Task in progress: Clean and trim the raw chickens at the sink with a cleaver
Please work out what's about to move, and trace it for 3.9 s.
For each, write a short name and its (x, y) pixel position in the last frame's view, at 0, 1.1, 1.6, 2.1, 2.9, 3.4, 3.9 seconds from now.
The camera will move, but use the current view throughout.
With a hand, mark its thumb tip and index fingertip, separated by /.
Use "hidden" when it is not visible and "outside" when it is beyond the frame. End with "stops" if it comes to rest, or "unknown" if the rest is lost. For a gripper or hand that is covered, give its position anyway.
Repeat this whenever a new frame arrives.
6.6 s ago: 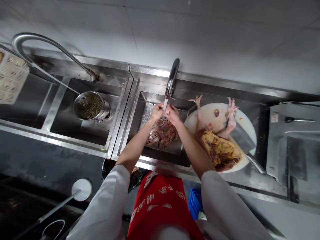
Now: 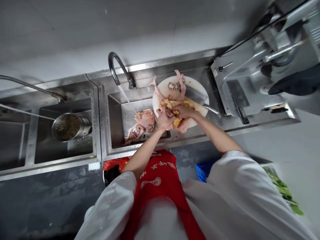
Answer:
right hand: (178, 118)/(175, 115) (173, 112)/(174, 112) unknown

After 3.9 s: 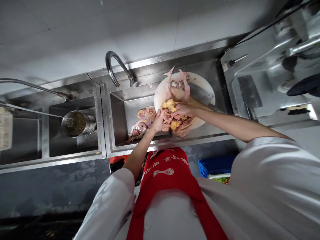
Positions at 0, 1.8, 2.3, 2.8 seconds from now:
right hand: (169, 117)/(171, 114) (173, 125)/(176, 122) unknown

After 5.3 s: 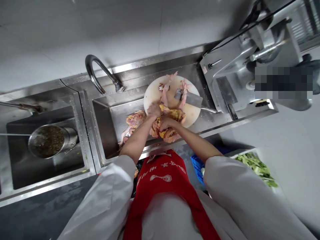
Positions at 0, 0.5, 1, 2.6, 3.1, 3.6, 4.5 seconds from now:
clump of chicken innards with yellow fat: hidden hidden hidden (160, 139) (136, 162) (108, 189) (94, 228)

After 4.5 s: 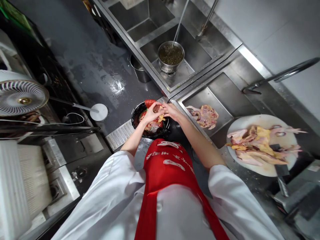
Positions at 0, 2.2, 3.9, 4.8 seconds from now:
split raw chicken with feet and yellow fat: (255, 144) (255, 144) (265, 141) (260, 143)
steel cleaver: (279, 162) (279, 162) (279, 162) (287, 172)
clump of chicken innards with yellow fat: (159, 113) (194, 104) (267, 143) (261, 163)
left hand: (163, 112)/(161, 106) (203, 103)/(198, 103) (283, 148)/(270, 145) (259, 165)/(257, 162)
right hand: (160, 102)/(160, 108) (195, 96)/(197, 102) (286, 145)/(276, 142) (292, 197)/(284, 195)

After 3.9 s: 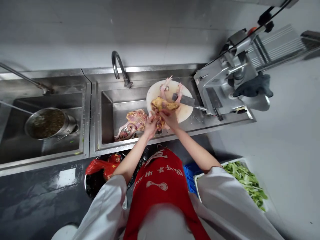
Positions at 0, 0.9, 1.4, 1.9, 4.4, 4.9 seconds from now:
steel cleaver: (186, 101) (193, 103) (185, 113) (183, 111) (185, 104) (185, 104)
clump of chicken innards with yellow fat: (155, 120) (181, 115) (182, 114) (183, 113) hidden hidden
left hand: (161, 115)/(159, 117) (181, 117)/(180, 116) (183, 113)/(183, 114) (183, 114)/(184, 116) unknown
right hand: (161, 110)/(160, 110) (205, 113)/(204, 114) (201, 124)/(197, 124) (198, 121)/(195, 120) (171, 86)/(172, 91) (174, 107)/(173, 102)

